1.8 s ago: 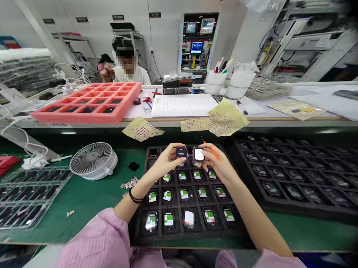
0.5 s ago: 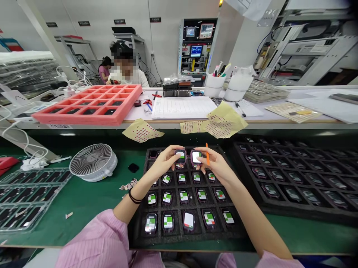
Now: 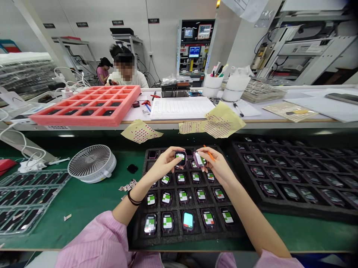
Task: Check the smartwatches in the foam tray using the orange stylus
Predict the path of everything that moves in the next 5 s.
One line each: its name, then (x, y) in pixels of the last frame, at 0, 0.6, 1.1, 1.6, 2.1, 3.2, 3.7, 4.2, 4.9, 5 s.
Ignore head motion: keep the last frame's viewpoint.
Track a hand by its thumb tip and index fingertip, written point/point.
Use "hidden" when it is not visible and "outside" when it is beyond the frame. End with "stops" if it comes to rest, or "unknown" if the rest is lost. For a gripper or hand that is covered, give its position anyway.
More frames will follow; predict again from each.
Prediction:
right hand: (198, 152)/(197, 153) (195, 160)/(196, 151) (198, 155)/(196, 150) (199, 153)/(196, 151) stops

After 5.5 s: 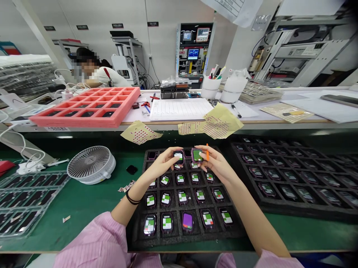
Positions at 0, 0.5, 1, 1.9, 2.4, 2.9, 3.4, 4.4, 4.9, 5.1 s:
orange stylus: (208, 153) (206, 154) (198, 160) (199, 165) (242, 165) (230, 174) (229, 177) (202, 165) (207, 162) (209, 160)
purple smartwatch: (178, 156) (177, 155) (184, 163) (186, 170) (183, 163) (184, 164) (184, 168) (183, 167) (185, 163) (182, 161)
purple smartwatch: (197, 155) (197, 155) (191, 161) (192, 169) (188, 162) (188, 163) (190, 165) (191, 164) (193, 162) (193, 160)
left hand: (181, 157)/(184, 149) (184, 165)/(182, 149) (187, 169)/(190, 156) (191, 176)/(196, 161) (187, 169)/(188, 153) (187, 171)/(189, 154) (188, 173)/(192, 157) (190, 173)/(189, 157) (193, 173)/(188, 154) (190, 171)/(186, 152)
right hand: (200, 154)/(195, 149) (197, 160)/(196, 148) (190, 160)/(186, 154) (188, 174)/(186, 161) (238, 159)/(216, 157) (226, 168)/(204, 174) (224, 169)/(202, 178) (184, 171)/(199, 170) (195, 162)/(204, 167) (196, 162)/(205, 167)

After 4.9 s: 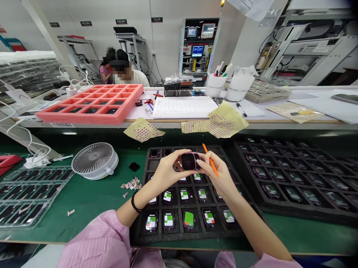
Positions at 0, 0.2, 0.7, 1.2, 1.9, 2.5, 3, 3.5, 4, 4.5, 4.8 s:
orange stylus: (211, 161) (213, 159) (216, 144) (221, 148) (197, 155) (183, 158) (199, 152) (203, 155) stops
purple smartwatch: (188, 162) (185, 159) (194, 148) (192, 149) (190, 151) (190, 151) hidden hidden hidden hidden hidden
purple smartwatch: (197, 161) (197, 158) (212, 147) (208, 148) (204, 150) (204, 150) hidden hidden hidden hidden hidden
purple smartwatch: hidden hidden hidden (167, 163) (166, 163) (165, 159) (181, 152) (179, 159) stops
purple smartwatch: hidden hidden (181, 164) (181, 164) (181, 164) (179, 161) (190, 152) (191, 158) stops
left hand: (196, 172)/(192, 153) (193, 169)/(189, 150) (195, 153)/(197, 144) (201, 157)/(202, 153) (166, 168)/(168, 161) (166, 165)/(166, 157) (183, 155)/(183, 146) (182, 156)/(183, 152) (182, 156)/(184, 152) (181, 157)/(183, 151) (182, 160)/(183, 151)
right hand: (199, 161)/(207, 166) (199, 161)/(209, 166) (209, 143)/(215, 147) (218, 154)/(217, 152) (191, 158)/(192, 160) (177, 157)/(176, 158) (187, 155)/(186, 148) (193, 157)/(190, 151) (192, 157)/(191, 151) (192, 161)/(190, 150) (192, 161)/(190, 150)

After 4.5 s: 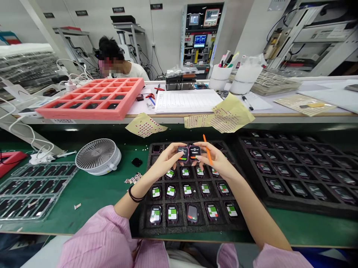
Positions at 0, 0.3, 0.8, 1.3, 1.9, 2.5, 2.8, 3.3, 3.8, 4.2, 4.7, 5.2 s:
purple smartwatch: (182, 153) (182, 153) (183, 153) (184, 155) (183, 153) (183, 160) (184, 156) (181, 160) (183, 157) stops
left hand: (184, 152)/(186, 146) (186, 155)/(186, 146) (187, 159)/(187, 147) (186, 155)/(188, 148) (187, 157)/(186, 145) (189, 154)/(187, 154) (190, 163)/(188, 151) (189, 154)/(185, 155) (185, 152)/(187, 151) stops
right hand: (196, 157)/(194, 146) (196, 157)/(194, 145) (197, 155)/(194, 146) (197, 153)/(196, 147) (196, 156)/(195, 145) (197, 152)/(197, 150) (196, 156)/(196, 147) (198, 151)/(196, 148) (200, 148)/(197, 147) (198, 153)/(197, 146) (199, 150)/(198, 147) (199, 150)/(198, 148)

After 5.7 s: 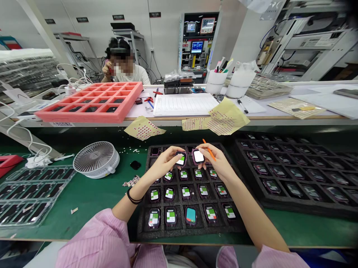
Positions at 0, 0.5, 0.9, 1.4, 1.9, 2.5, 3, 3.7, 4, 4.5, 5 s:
orange stylus: (210, 150) (208, 150) (210, 150) (211, 150) (210, 149) (209, 150) (199, 158) (200, 161) (200, 162) (238, 174) (236, 176)
purple smartwatch: (181, 159) (180, 159) (180, 159) (181, 159) (181, 159) (182, 156) (183, 163) (186, 171) (186, 171) (184, 165) (185, 166)
purple smartwatch: (199, 156) (197, 153) (199, 155) (202, 155) (201, 154) (198, 155) (189, 160) (192, 168) (192, 169) (189, 163) (190, 164)
left hand: (183, 155)/(184, 153) (183, 155)/(184, 152) (184, 155)/(184, 153) (184, 155)/(184, 153) (183, 155)/(184, 152) (188, 168)/(186, 148) (188, 169)/(189, 157) (194, 176)/(196, 160) (194, 176)/(197, 161) (190, 173)/(190, 154) (191, 174)/(192, 156)
right hand: (198, 149)/(196, 150) (196, 154)/(195, 148) (198, 151)/(197, 149) (197, 151)/(199, 149) (196, 157)/(198, 149) (198, 149)/(196, 150) (186, 164)/(184, 151) (190, 175)/(187, 161) (187, 176)/(187, 161) (241, 166)/(213, 173) (231, 169)/(207, 173)

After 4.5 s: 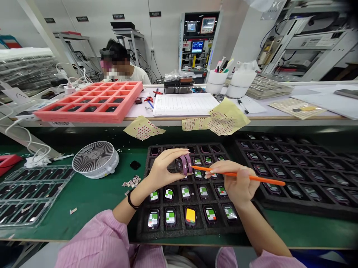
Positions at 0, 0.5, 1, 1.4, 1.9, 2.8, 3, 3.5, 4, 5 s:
orange stylus: (239, 175) (237, 177) (236, 183) (225, 174) (221, 153) (211, 151) (209, 153) (211, 153) (217, 146) (219, 149)
purple smartwatch: (184, 165) (185, 166) (186, 166) (178, 159) (162, 159) (167, 161) (167, 161) hidden hidden hidden
purple smartwatch: (189, 164) (190, 165) (191, 165) (185, 157) (165, 159) hidden hidden hidden hidden hidden
purple smartwatch: (197, 161) (197, 161) (197, 161) (197, 161) (197, 161) (200, 161) (199, 161) (194, 151) (186, 144) (188, 147)
purple smartwatch: (208, 160) (208, 160) (208, 160) (208, 160) (208, 160) (207, 158) (205, 158) (207, 157) (202, 148) (205, 150)
left hand: (190, 173)/(190, 154) (191, 174)/(192, 156) (190, 173)/(193, 156) (187, 166)/(184, 150) (168, 167)/(166, 155) (198, 166)/(197, 159) (196, 166)/(198, 158) (196, 156)/(191, 149) (181, 142)/(189, 143) (183, 144)/(189, 146)
right hand: (241, 167)/(213, 174) (231, 170)/(207, 174) (228, 176)/(204, 177) (217, 166)/(200, 168) (213, 148)/(211, 156) (209, 152)/(205, 153) (206, 153)/(203, 157) (207, 152)/(204, 154) (204, 142)/(198, 142) (207, 145)/(201, 144)

